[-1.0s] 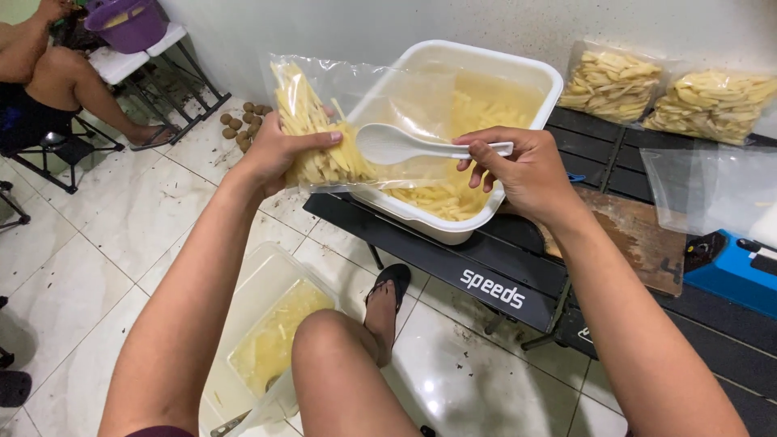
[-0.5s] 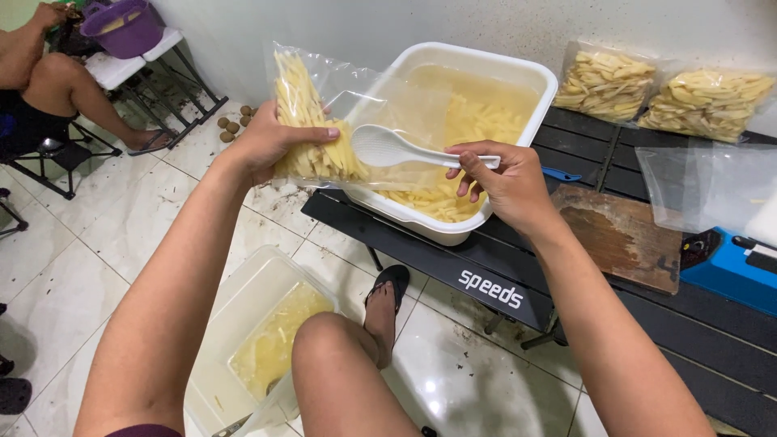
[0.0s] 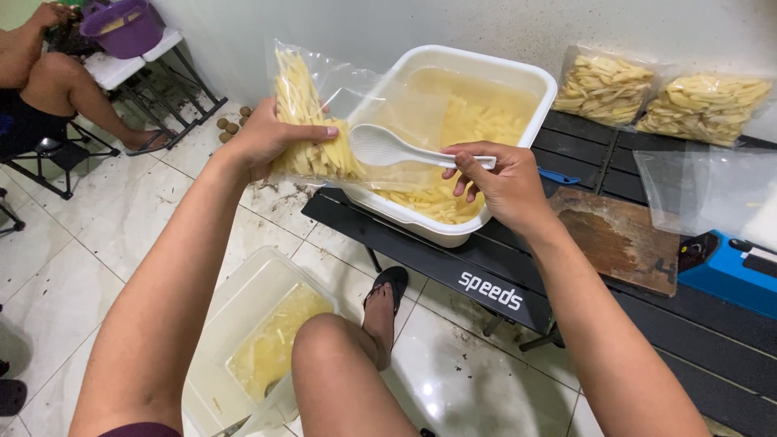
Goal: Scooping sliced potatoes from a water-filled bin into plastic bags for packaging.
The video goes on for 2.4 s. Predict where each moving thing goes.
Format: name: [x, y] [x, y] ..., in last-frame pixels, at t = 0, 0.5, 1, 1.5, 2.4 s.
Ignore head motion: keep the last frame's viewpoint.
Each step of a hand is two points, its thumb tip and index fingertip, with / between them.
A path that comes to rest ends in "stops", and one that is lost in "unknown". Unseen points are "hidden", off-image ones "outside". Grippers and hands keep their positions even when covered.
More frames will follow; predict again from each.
clear plastic bag of potato strips: [346, 120] [348, 113] [355, 109] stops
white plastic spoon: [412, 153] [413, 150] [422, 149] [424, 146] [427, 146]
left hand: [340, 136]/[324, 113] [338, 130]/[321, 107] [344, 124]/[332, 101] [351, 118]/[336, 97] [354, 119]/[333, 96]
right hand: [457, 153]/[447, 149] [457, 155]/[448, 148] [463, 156]/[450, 153] [470, 155]/[455, 151] [475, 151]/[460, 149]

